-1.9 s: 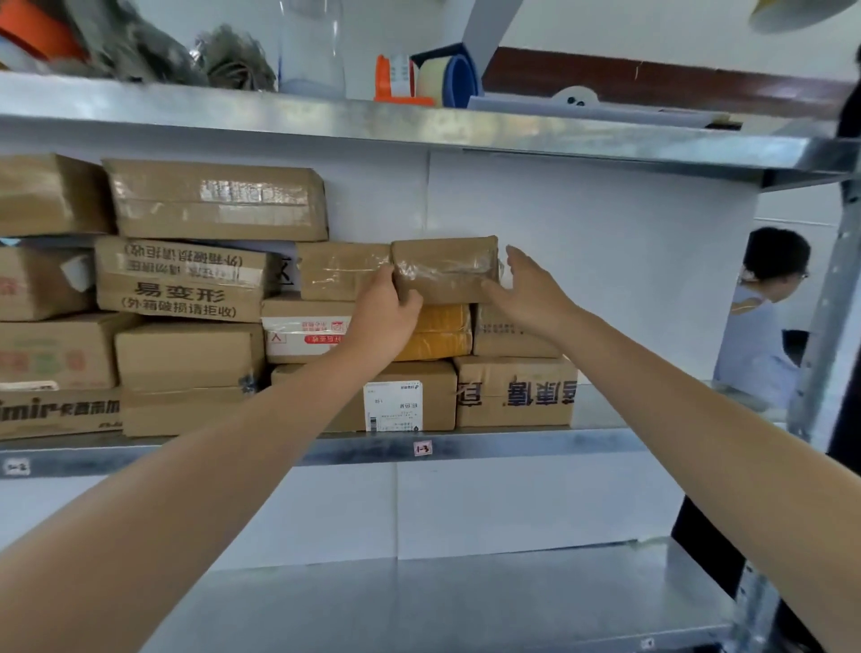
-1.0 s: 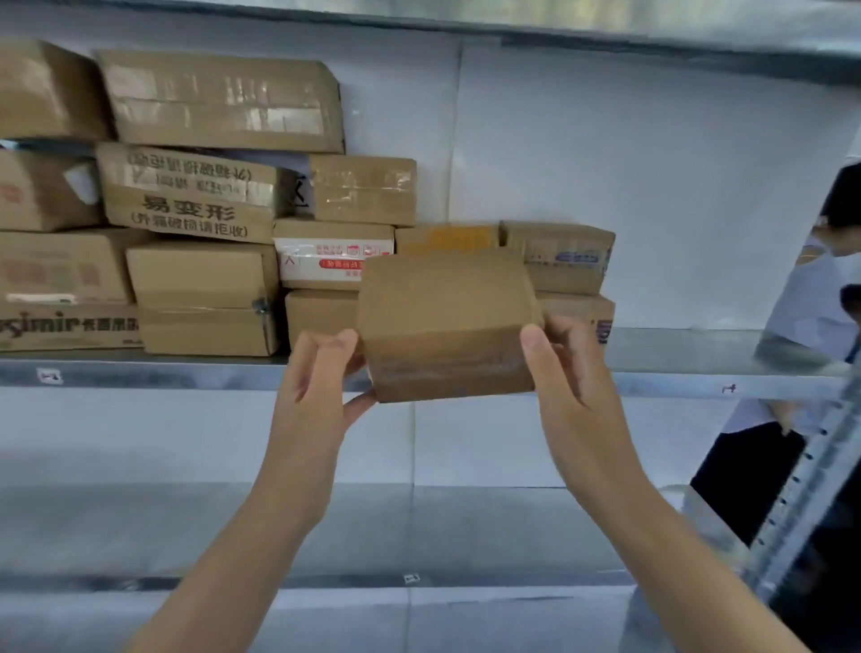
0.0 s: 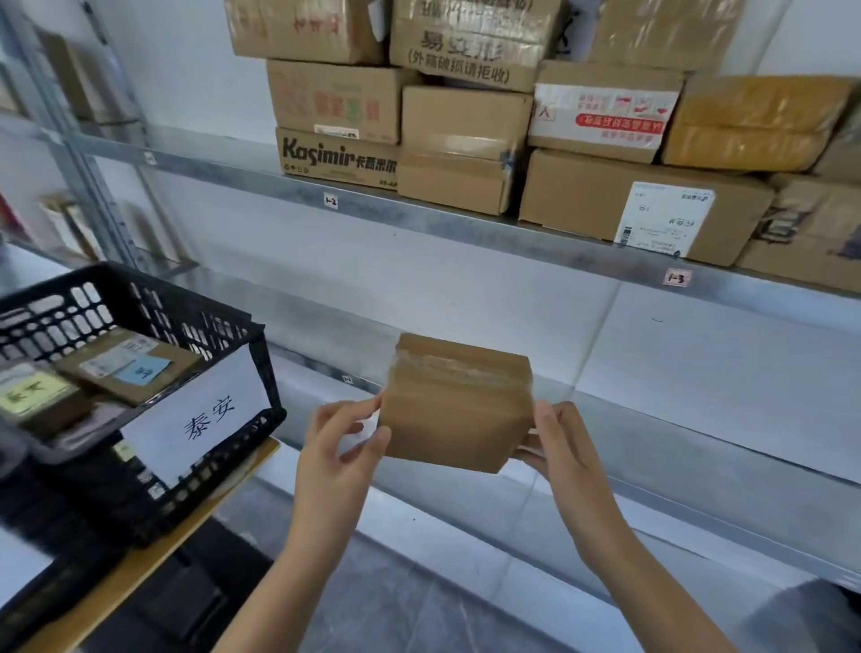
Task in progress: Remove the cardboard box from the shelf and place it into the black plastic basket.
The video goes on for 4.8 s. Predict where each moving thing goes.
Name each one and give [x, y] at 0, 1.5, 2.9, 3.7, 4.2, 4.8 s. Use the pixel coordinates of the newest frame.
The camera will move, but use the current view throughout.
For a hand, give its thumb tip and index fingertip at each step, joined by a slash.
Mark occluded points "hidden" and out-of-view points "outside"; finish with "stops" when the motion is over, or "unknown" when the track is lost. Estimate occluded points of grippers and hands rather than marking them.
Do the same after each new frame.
small taped cardboard box with blue note: [457, 404] [117, 349] [62, 270] [60, 324] [46, 332] [46, 332]
left hand: [387, 430]/[391, 404] [88, 387]/[102, 411] outside [19, 338]/[4, 333] [6, 314]/outside [13, 317]/outside
right hand: [540, 403]/[525, 426] [209, 350]/[231, 342] [102, 287]/[114, 306] [80, 330]/[97, 341] [74, 304]/[67, 288] [97, 304]/[101, 271]

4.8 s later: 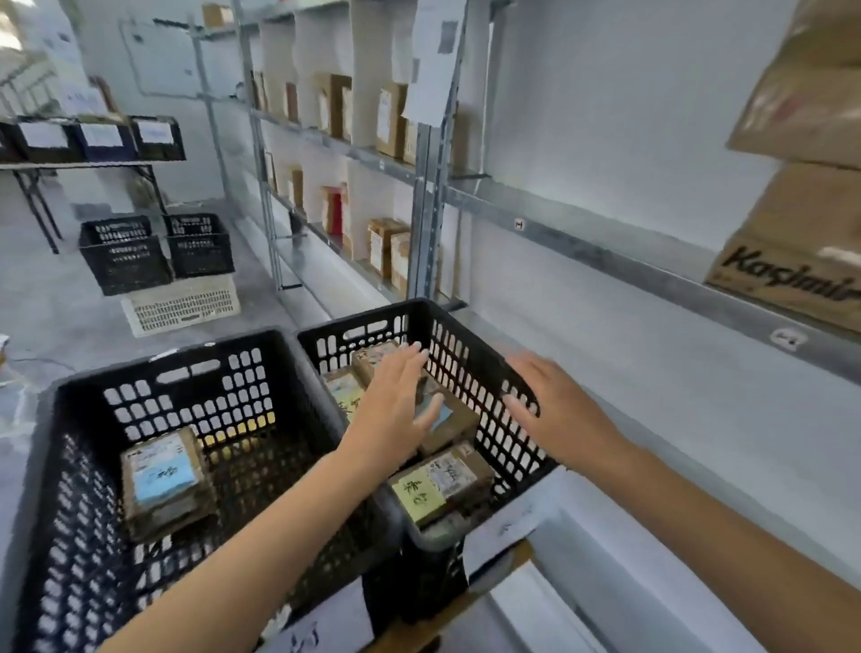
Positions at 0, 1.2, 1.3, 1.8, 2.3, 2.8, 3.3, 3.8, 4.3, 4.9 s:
small blue-printed cardboard box with blue note: hidden hidden hidden hidden hidden hidden hidden outside outside [831, 610]

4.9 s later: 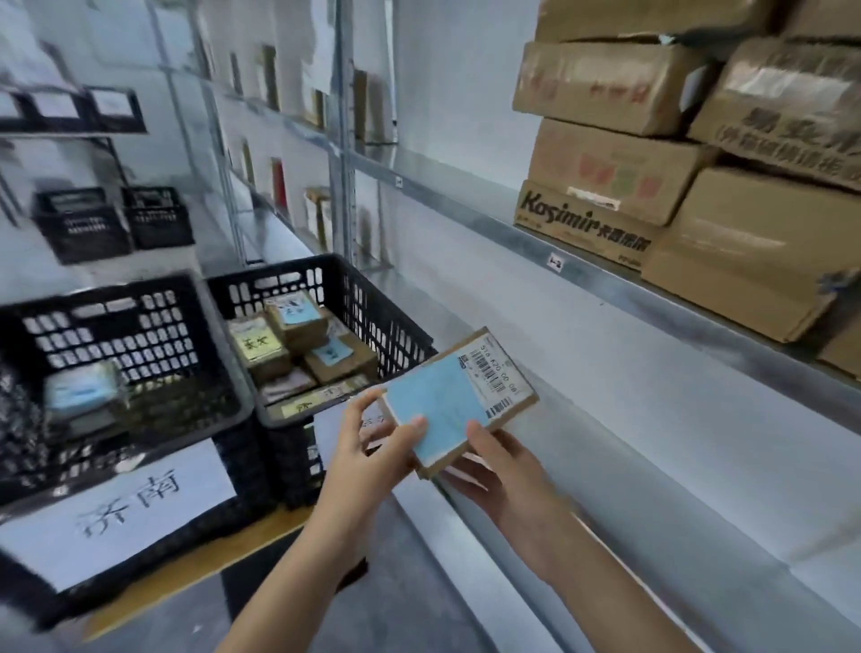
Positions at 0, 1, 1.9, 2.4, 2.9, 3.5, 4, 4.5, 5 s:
small blue-printed cardboard box with blue note: [455, 400] [354, 286] [324, 292] [333, 308] stops
left hand: [428, 424]/[399, 392] [267, 319]/[275, 297] [287, 303]/[282, 290] [288, 317]/[286, 307] [293, 315]/[290, 304] [297, 310]/[294, 288] [408, 314]/[410, 268] [744, 413]/[751, 344] outside
right hand: [459, 429]/[453, 409] [355, 280]/[362, 282] [329, 271]/[334, 272] [335, 312]/[331, 292] [323, 305]/[324, 291] [332, 301]/[337, 277] [433, 309]/[451, 274] [769, 404]/[817, 351] outside

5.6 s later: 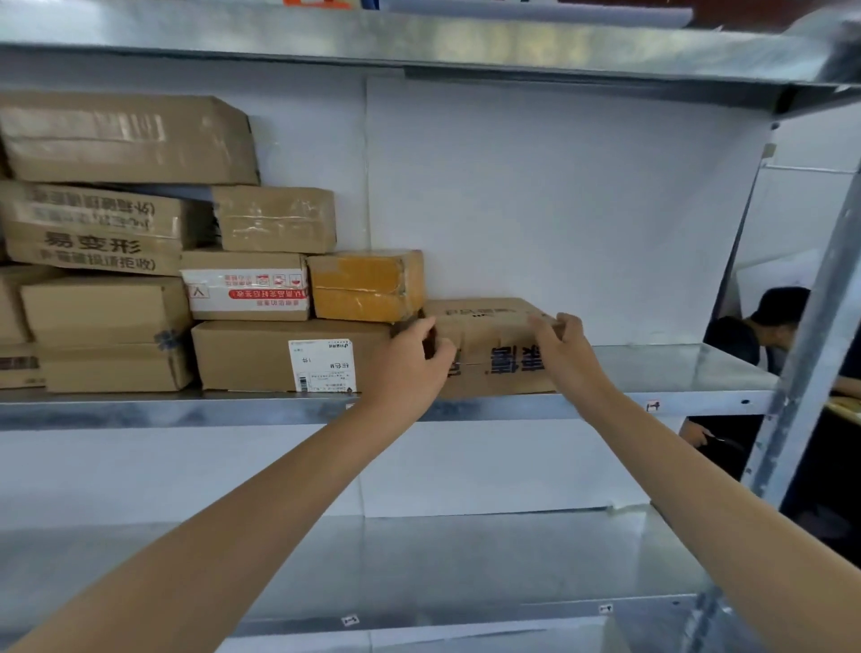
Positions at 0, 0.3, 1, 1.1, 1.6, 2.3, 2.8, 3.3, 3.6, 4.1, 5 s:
larger cardboard box with dark Chinese print and yellow note: [492, 347] [499, 349] [561, 370] [554, 391] [451, 504] [397, 576] [373, 605] [258, 625] outside outside outside
left hand: [447, 340]/[446, 327] [444, 321]/[444, 343] [477, 349]/[476, 363] [471, 375]/[476, 376] [366, 524]/[371, 499] [278, 597]/[288, 628] [246, 643]/outside outside outside outside outside
right hand: [533, 316]/[548, 319] [552, 315]/[544, 350] [632, 361]/[620, 372] [627, 390]/[612, 395] [515, 533]/[511, 506] [499, 613]/[480, 587] [440, 582]/[450, 600] [310, 602]/[337, 578] outside/[130, 626] outside outside

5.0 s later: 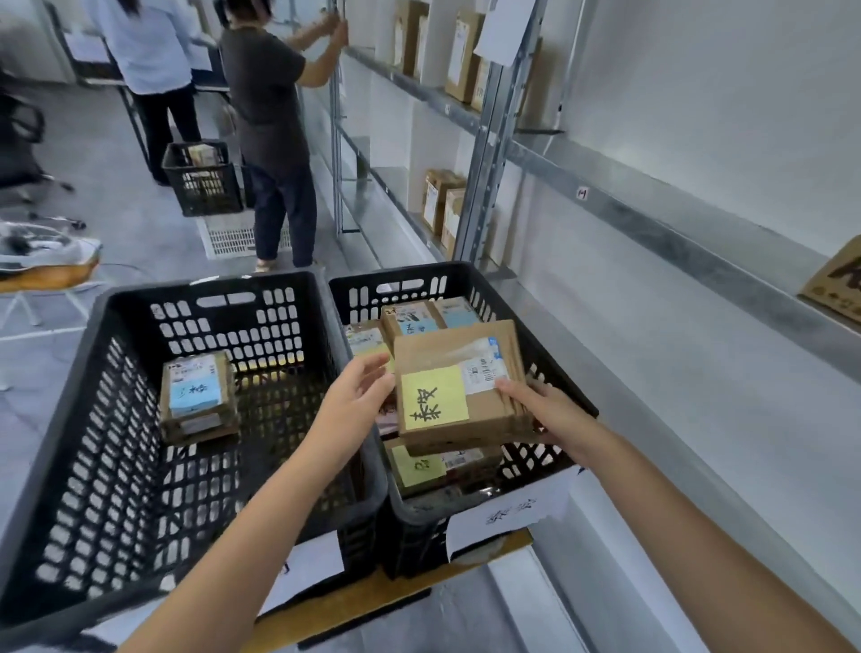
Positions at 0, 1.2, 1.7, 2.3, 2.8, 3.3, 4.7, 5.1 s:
larger cardboard box with dark Chinese print and yellow note: [460, 385] [422, 408] [431, 418] stops
left hand: [389, 373]/[390, 352] [400, 355]/[394, 335] [450, 399]/[443, 353] [802, 574]/[800, 477] unknown
right hand: [496, 383]/[499, 378] [458, 362]/[458, 351] [500, 388]/[509, 350] [836, 581]/outside unknown

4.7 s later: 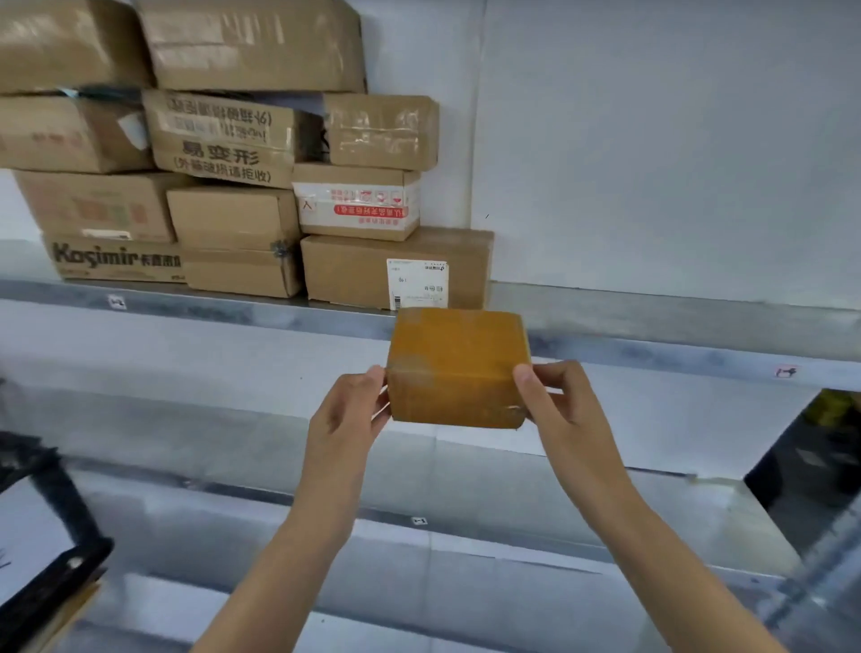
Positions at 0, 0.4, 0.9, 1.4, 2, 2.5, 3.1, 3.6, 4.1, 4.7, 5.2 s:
orange tape-wrapped box with yellow note: [457, 368] [344, 433] [279, 471] [281, 471] [180, 507] outside outside outside outside outside outside
left hand: [373, 365]/[392, 382] [280, 447]/[280, 447] [220, 513]/[220, 492] [193, 510]/[216, 526] [110, 519]/[121, 539] outside outside outside outside outside outside
right hand: [527, 366]/[524, 366] [400, 432]/[408, 401] [340, 450]/[351, 444] [349, 465]/[347, 424] [249, 461]/[273, 468] [35, 448]/[2, 492] outside outside outside outside outside

